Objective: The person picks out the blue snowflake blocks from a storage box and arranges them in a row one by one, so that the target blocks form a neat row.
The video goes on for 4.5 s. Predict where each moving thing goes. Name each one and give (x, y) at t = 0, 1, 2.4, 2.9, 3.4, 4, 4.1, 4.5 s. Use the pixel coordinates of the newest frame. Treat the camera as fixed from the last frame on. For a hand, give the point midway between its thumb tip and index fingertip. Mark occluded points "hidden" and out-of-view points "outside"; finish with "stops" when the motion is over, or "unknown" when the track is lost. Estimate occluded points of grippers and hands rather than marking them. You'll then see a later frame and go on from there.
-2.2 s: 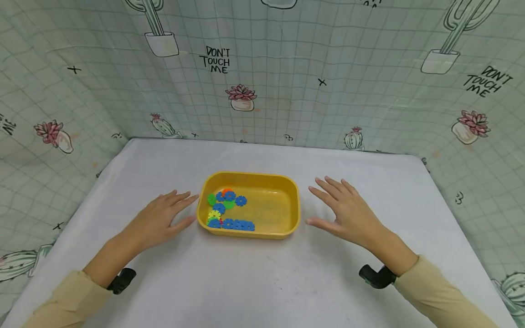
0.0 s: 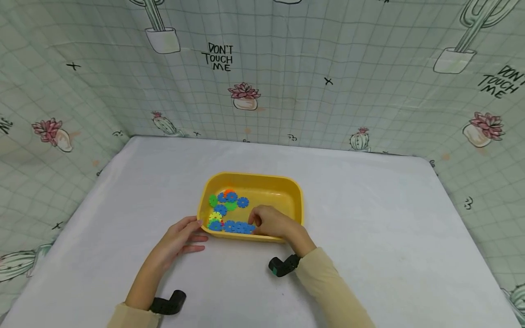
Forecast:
blue snowflake block: (250, 229) (249, 228) (291, 197) (319, 193) (330, 196) (331, 206) stops
right hand: (253, 228) (251, 227) (298, 196) (324, 192) (334, 197) (336, 204) stops

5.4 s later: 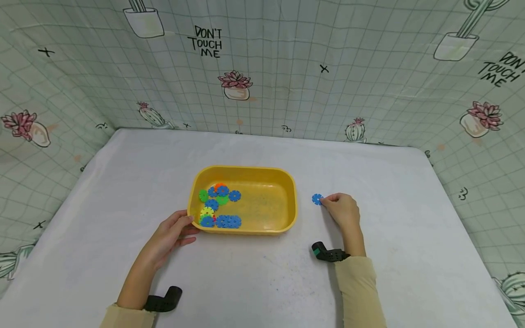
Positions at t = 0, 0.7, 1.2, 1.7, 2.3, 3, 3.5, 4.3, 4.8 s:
right hand: (325, 201) (328, 197) (329, 193) (309, 193) (268, 207) (243, 212) (238, 212) (236, 219) (236, 220)

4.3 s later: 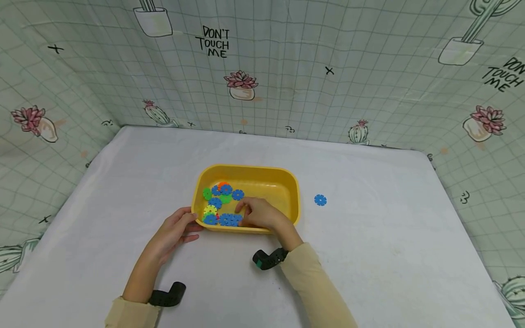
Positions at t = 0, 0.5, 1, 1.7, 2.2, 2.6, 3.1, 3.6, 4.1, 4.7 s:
blue snowflake block: (238, 220) (238, 220) (238, 220) (238, 220) (237, 220) (237, 214) (241, 205) (257, 201) (283, 198) (311, 192)
right hand: (239, 217) (240, 218) (240, 219) (241, 218) (241, 215) (241, 210) (247, 202) (265, 200) (291, 196) (318, 190)

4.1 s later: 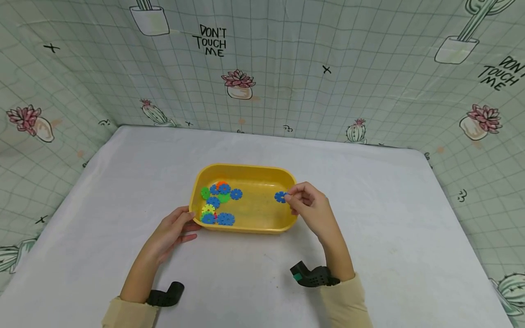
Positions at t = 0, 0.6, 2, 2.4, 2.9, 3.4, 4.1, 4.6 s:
blue snowflake block: (281, 197) (309, 191) (321, 197) (325, 199) stops
right hand: (288, 195) (316, 189) (327, 196) (331, 198) (332, 199) stops

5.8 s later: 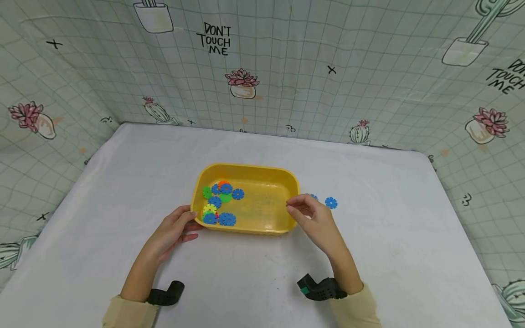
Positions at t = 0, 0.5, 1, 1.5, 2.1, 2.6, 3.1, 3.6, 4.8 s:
blue snowflake block: (231, 220) (231, 220) (231, 220) (231, 220) (231, 220) (230, 219) (230, 219) (230, 220) (258, 200)
right hand: (289, 205) (255, 213) (237, 213) (232, 214) (232, 217) (232, 219) (233, 218) (233, 217) (266, 198)

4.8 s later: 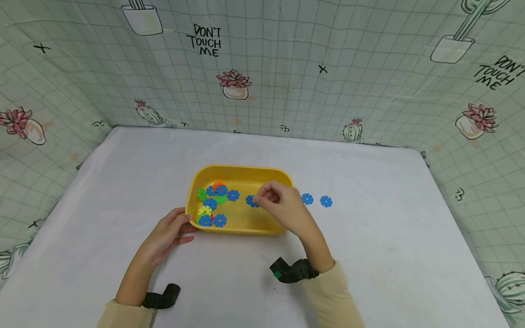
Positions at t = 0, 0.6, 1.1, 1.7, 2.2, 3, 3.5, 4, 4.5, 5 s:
blue snowflake block: (252, 200) (296, 196) (327, 191) (345, 199) (346, 203) stops
right hand: (259, 199) (303, 193) (334, 190) (351, 197) (352, 202) (350, 205) (349, 207) (350, 205) (335, 197) (273, 207)

